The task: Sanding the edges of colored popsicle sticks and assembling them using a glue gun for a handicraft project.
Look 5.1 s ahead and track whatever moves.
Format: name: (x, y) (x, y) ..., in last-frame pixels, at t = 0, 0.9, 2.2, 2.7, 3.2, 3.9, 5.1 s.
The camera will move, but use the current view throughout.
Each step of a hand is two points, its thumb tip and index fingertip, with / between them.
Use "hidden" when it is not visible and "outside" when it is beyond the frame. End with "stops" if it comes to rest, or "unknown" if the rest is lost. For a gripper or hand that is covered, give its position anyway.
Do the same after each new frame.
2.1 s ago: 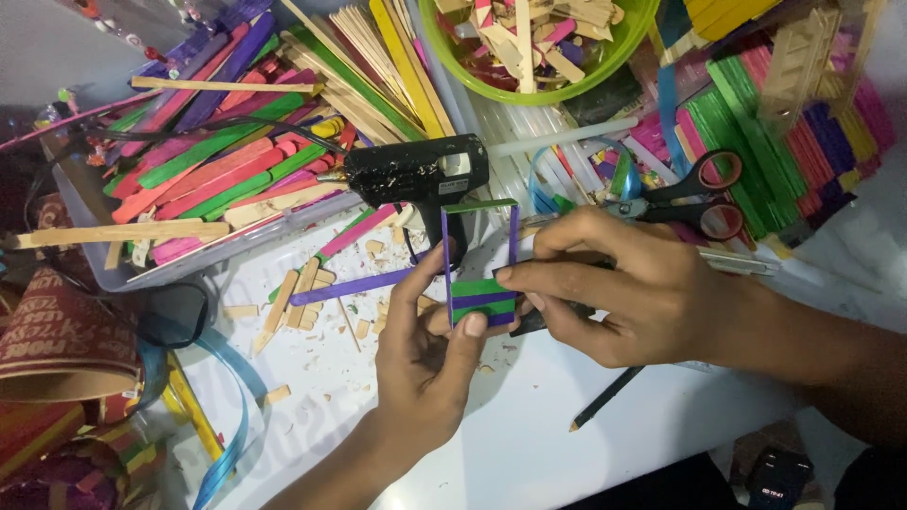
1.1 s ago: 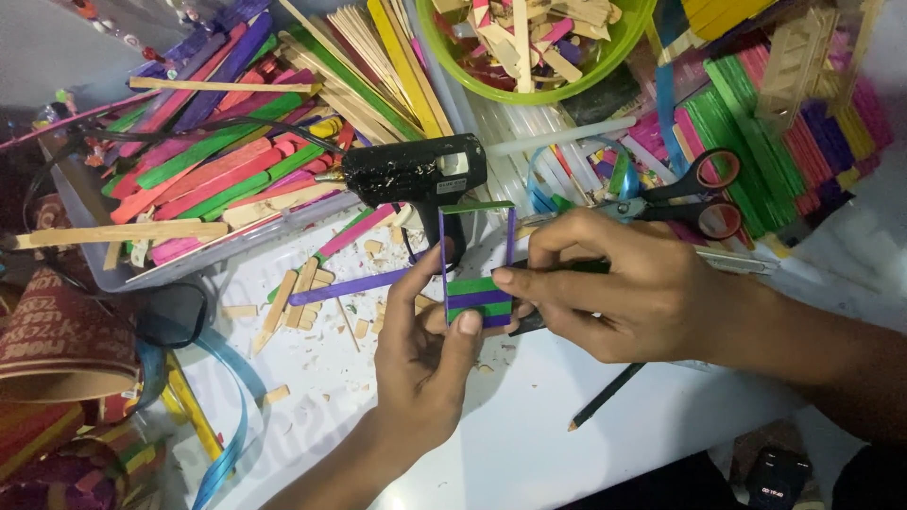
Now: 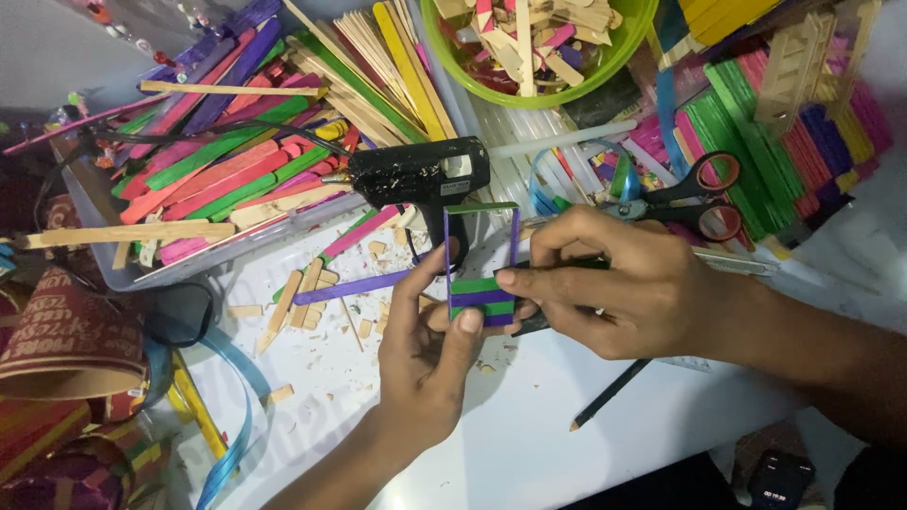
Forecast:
green and purple popsicle stick frame: (482, 282) (482, 283) (487, 290) (486, 285) (493, 287) (525, 252) (532, 259)
left hand: (474, 316)/(449, 246) (470, 320)/(451, 253) (452, 311)/(453, 286) (450, 309)/(456, 287) (462, 309)/(463, 276) (404, 307)/(422, 295) (430, 340)/(458, 359)
right hand: (537, 287)/(504, 276) (537, 285)/(505, 277) (519, 300)/(502, 285) (519, 289)/(510, 282) (517, 289)/(512, 284) (542, 257)/(543, 252) (555, 266)/(550, 245)

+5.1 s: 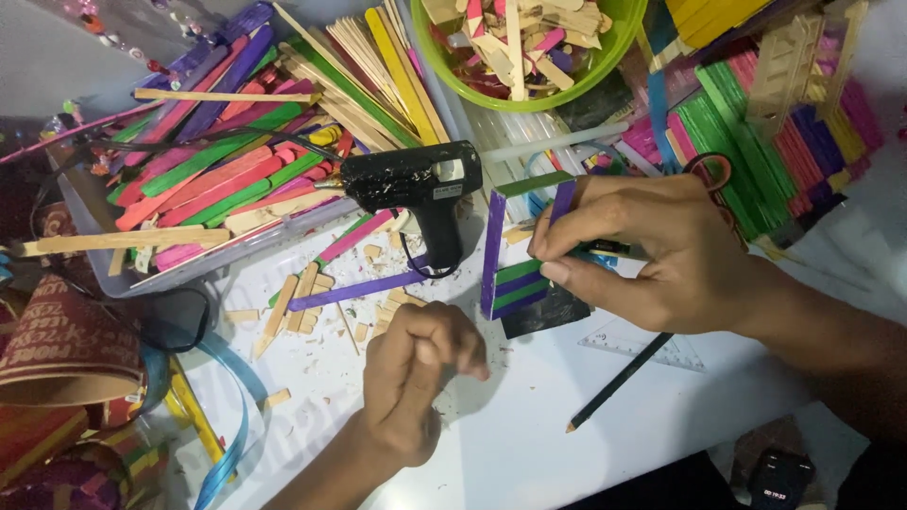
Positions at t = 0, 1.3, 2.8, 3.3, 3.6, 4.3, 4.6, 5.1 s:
green and purple popsicle stick frame: (523, 262) (470, 285) (500, 302) (500, 311) (506, 306) (513, 284) (518, 281) (508, 277)
left hand: (422, 344)/(451, 363) (457, 312)/(455, 278) (467, 343)/(489, 282) (470, 335)/(495, 310) (411, 304)/(443, 298) (455, 321)/(462, 324) (468, 332)/(427, 287) (493, 347)/(459, 291)
right hand: (546, 269)/(540, 248) (533, 291)/(528, 235) (530, 303)/(526, 288) (533, 313)/(527, 302) (541, 308)/(540, 297) (542, 282)/(550, 275) (551, 282)/(547, 266) (540, 276)/(544, 270)

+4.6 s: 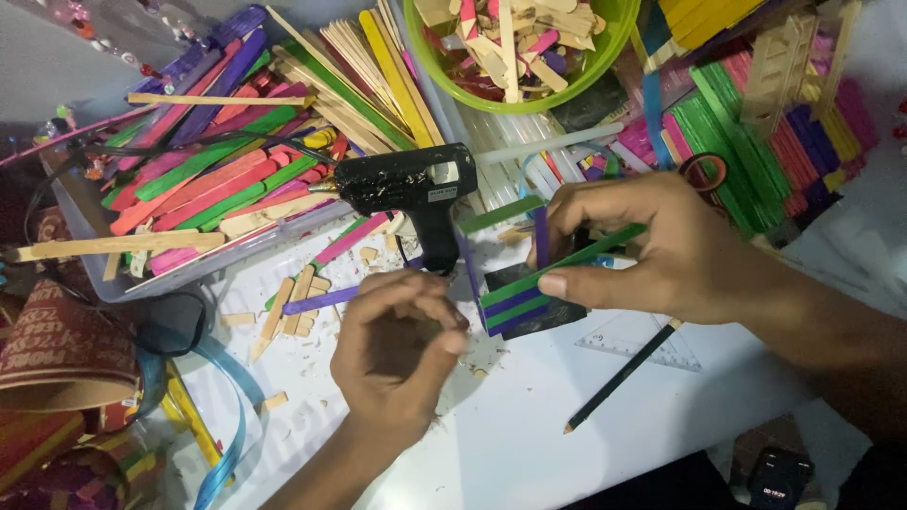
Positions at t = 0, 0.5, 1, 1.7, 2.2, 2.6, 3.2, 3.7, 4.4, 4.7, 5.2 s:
green and purple popsicle stick frame: (513, 282) (503, 279) (498, 282) (494, 287) (496, 291) (483, 291) (490, 297) (472, 312) (489, 305) (520, 308) (506, 317)
left hand: (463, 333)/(422, 289) (488, 349)/(454, 292) (463, 335)/(444, 308) (436, 325)/(437, 322) (472, 333)/(449, 297) (463, 321)/(448, 294) (463, 332)/(460, 311) (441, 340)/(436, 345) (474, 350)/(472, 341) (479, 354)/(482, 332) (504, 359)/(451, 297)
right hand: (546, 283)/(542, 267) (535, 277)/(539, 271) (533, 285)/(542, 281) (526, 300)/(532, 266) (527, 300)/(533, 285) (515, 304)/(515, 279) (520, 296)/(510, 276) (513, 301)/(506, 273) (513, 289)/(513, 252) (526, 289)/(523, 264) (567, 232)/(542, 242)

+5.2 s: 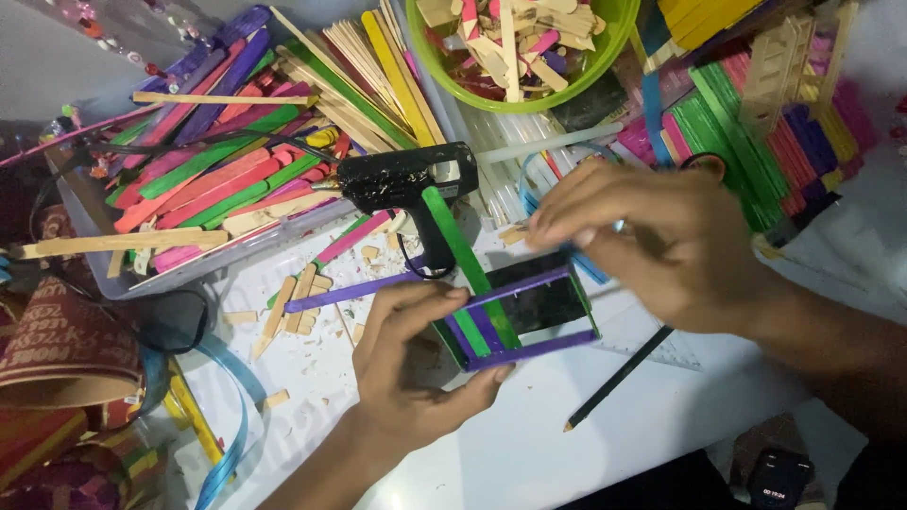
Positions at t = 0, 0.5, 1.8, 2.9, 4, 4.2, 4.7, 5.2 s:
green and purple popsicle stick frame: (507, 316) (505, 320) (441, 385) (419, 348) (411, 337) (404, 343) (448, 348) (489, 298)
pale yellow utility knife: hidden hidden hidden (638, 242) (757, 212) (687, 233) (550, 279) (587, 108)
left hand: (505, 358)/(453, 296) (514, 364)/(473, 304) (432, 367)/(440, 345) (444, 362)/(415, 304) (404, 362)/(412, 302) (411, 379)/(404, 311) (439, 377)/(451, 339) (473, 317)/(488, 293)
right hand: (568, 232)/(544, 241) (515, 296)/(518, 285) (524, 279)/(514, 267) (622, 267)/(613, 212) (780, 215)/(783, 166) (713, 245)/(764, 221) (585, 308)/(531, 241) (623, 178)/(617, 165)

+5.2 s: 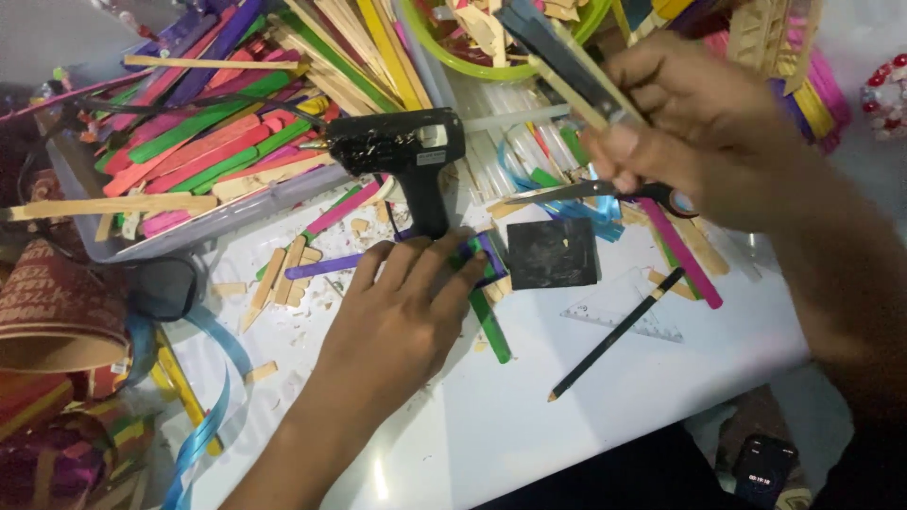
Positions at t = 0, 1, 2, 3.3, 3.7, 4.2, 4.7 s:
green and purple popsicle stick frame: (476, 266) (483, 261) (465, 256) (470, 251) stops
pale yellow utility knife: (570, 74) (513, 248) (579, 191) (587, 208) (572, 270) (548, 269) (543, 266)
left hand: (460, 286)/(475, 261) (480, 290)/(465, 267) (464, 304)/(437, 318) (465, 278)/(457, 279) (446, 287)/(472, 266) (423, 295)/(474, 273) (433, 294)/(473, 276)
right hand: (603, 139)/(598, 128) (530, 296)/(523, 240) (597, 221)/(576, 189) (597, 232)/(564, 199) (614, 275)/(549, 253) (600, 280)/(535, 252) (598, 266)/(535, 251)

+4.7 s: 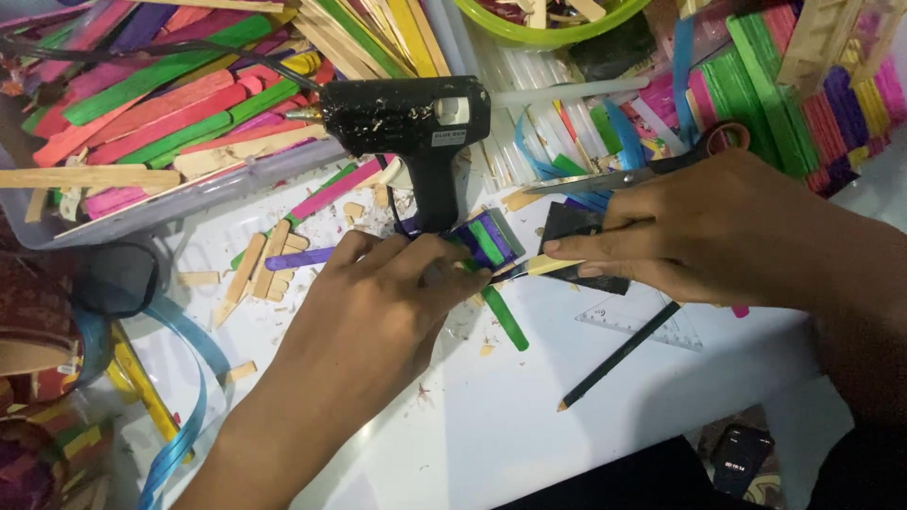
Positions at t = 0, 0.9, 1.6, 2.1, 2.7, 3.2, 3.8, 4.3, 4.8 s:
right hand: (616, 266)/(548, 247) (635, 263)/(552, 242) (651, 247)/(566, 231) (614, 281)/(547, 253) (627, 250)/(543, 238) (645, 255)/(564, 232) (613, 269)/(539, 246) (638, 246)/(558, 232) (630, 266)/(548, 241)

